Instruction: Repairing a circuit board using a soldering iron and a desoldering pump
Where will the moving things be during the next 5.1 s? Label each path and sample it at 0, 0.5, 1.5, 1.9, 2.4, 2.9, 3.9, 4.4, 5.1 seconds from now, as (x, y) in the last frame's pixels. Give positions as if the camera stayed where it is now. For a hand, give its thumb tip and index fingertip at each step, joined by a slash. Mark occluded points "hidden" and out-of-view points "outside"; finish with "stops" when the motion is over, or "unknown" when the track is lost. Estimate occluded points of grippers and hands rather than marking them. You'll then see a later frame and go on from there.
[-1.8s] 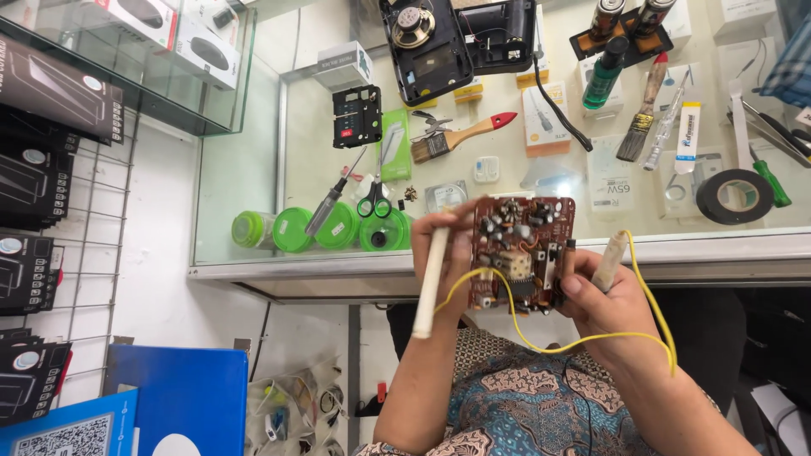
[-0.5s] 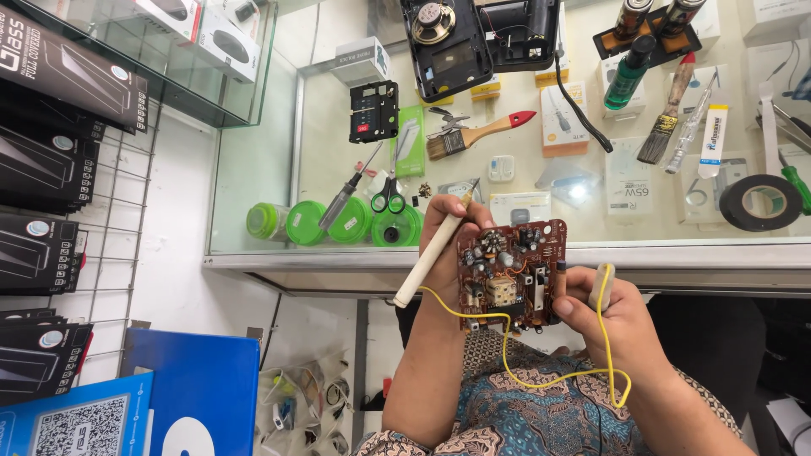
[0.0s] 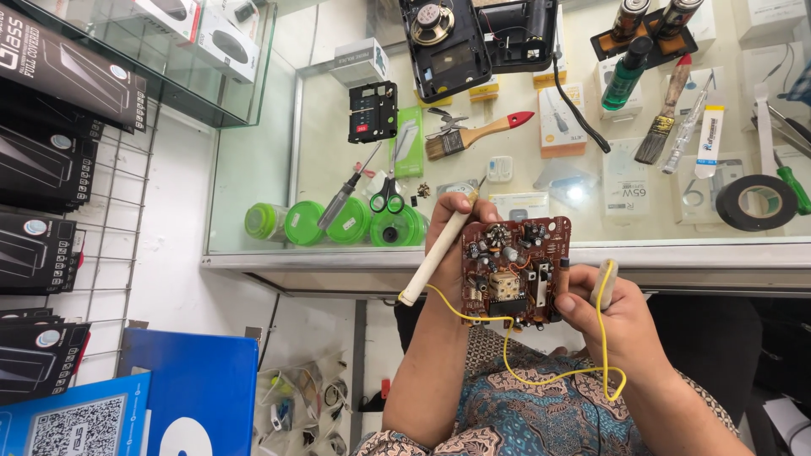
green and brown circuit board: (514, 271) (518, 259) (533, 186) (529, 188) (516, 184) (503, 188) (506, 192) (512, 192) (512, 193)
white probe pen with yellow wire: (438, 247) (443, 236) (474, 247) (511, 256) (507, 247) (511, 258) (456, 255) (501, 251) (508, 251)
blue-tipped probe pen with yellow wire: (604, 285) (605, 272) (576, 206) (626, 182) (596, 184) (550, 171) (692, 228) (649, 174) (605, 187)
left hand: (481, 224)/(468, 210) (481, 221)/(470, 200) (501, 209)/(483, 193) (517, 215)/(522, 211) (509, 215)/(517, 214) (517, 226)/(521, 224) (466, 221)/(467, 215) (519, 226)/(509, 211) (527, 224)/(514, 221)
right hand: (555, 297)/(553, 301) (558, 284)/(557, 283) (558, 210)/(559, 225) (600, 190)/(577, 181) (564, 202)/(565, 186) (550, 192)/(542, 182) (700, 223)/(659, 206) (613, 168)/(605, 157) (559, 180)/(558, 171)

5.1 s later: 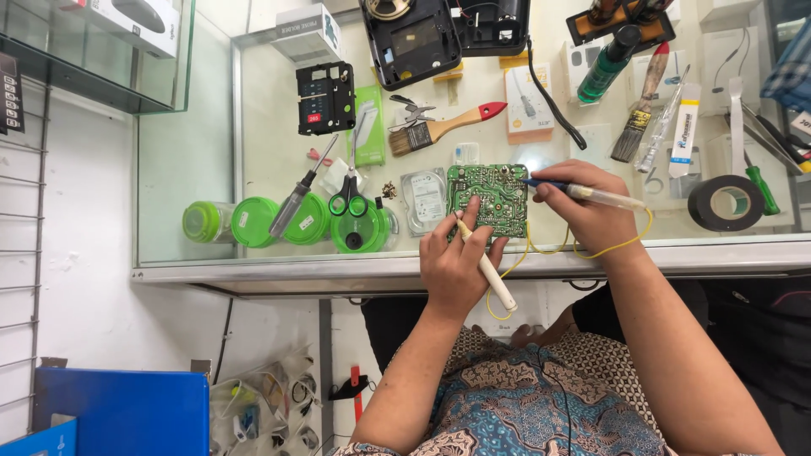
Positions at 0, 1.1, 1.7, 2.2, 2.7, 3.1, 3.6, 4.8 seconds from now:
white probe pen with yellow wire: (485, 263) (487, 265) (487, 267) (488, 268) (490, 268) (488, 268) (489, 268) (439, 224)
blue-tipped probe pen with yellow wire: (585, 193) (574, 194) (572, 189) (573, 178) (580, 159) stops
left hand: (505, 234)/(490, 231) (503, 233)/(490, 230) (503, 234)/(489, 236) (500, 234)/(490, 236) (501, 235)/(491, 237) (501, 236)/(491, 237) (501, 236)/(489, 237) (455, 189)/(451, 188)
right hand: (537, 184)/(535, 174) (529, 185)/(529, 172) (530, 187)/(526, 174) (530, 180)/(525, 169) (539, 169)/(535, 166) (541, 161)/(539, 163) (539, 161)/(539, 162) (536, 167)/(536, 165)

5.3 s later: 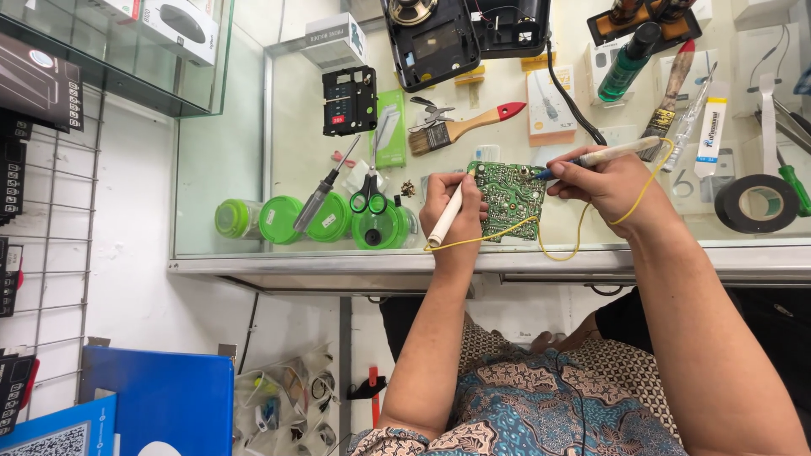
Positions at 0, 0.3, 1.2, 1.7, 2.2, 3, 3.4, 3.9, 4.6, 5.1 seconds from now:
white probe pen with yellow wire: (450, 212) (450, 210) (451, 211) (460, 215) (462, 210) (449, 215) (468, 234) (476, 232) (485, 228) (487, 228)
left hand: (468, 179)/(467, 182) (469, 178)/(467, 183) (469, 178)/(468, 183) (478, 185)/(473, 175) (484, 181)/(484, 184) (473, 183)/(477, 184) (489, 197)/(490, 194) (501, 197)/(501, 200) (515, 198)/(511, 201) (514, 196)/(511, 200)

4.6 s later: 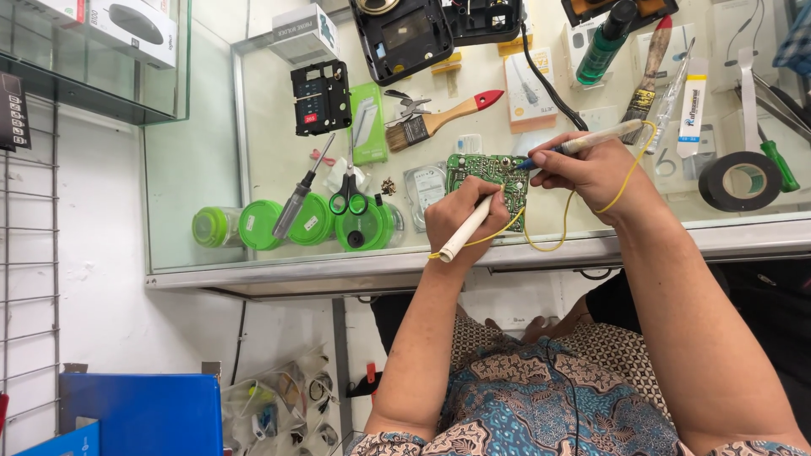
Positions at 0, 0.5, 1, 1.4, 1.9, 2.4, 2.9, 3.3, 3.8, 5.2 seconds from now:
right hand: (533, 156)/(536, 154) (533, 156)/(535, 154) (533, 156)/(536, 153) (533, 156)/(535, 154) (534, 156)/(536, 154) (533, 156)/(535, 154) (533, 156)/(535, 153) (533, 155)/(536, 154) (544, 144)/(541, 151) (551, 142)/(551, 153)

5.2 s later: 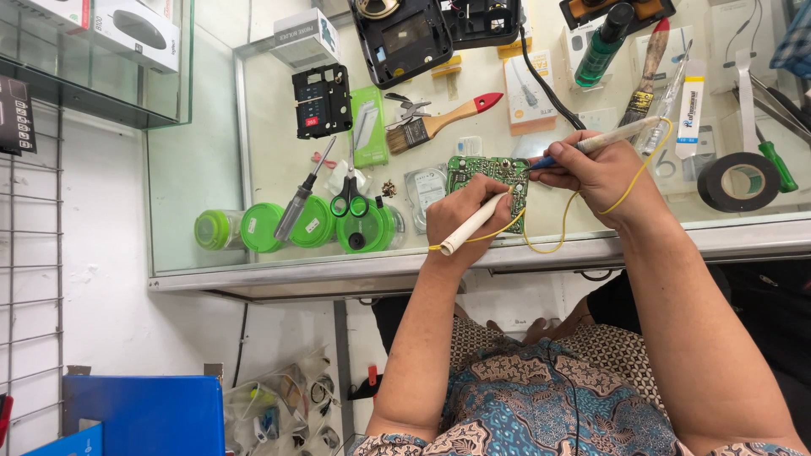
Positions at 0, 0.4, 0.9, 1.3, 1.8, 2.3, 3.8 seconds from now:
white probe pen with yellow wire: (475, 222) (474, 221) (441, 217) (450, 225) (460, 228) stops
left hand: (507, 194)/(500, 195) (507, 193)/(500, 193) (479, 190)/(482, 191) (468, 187)/(463, 176) (486, 195)/(487, 197) stops

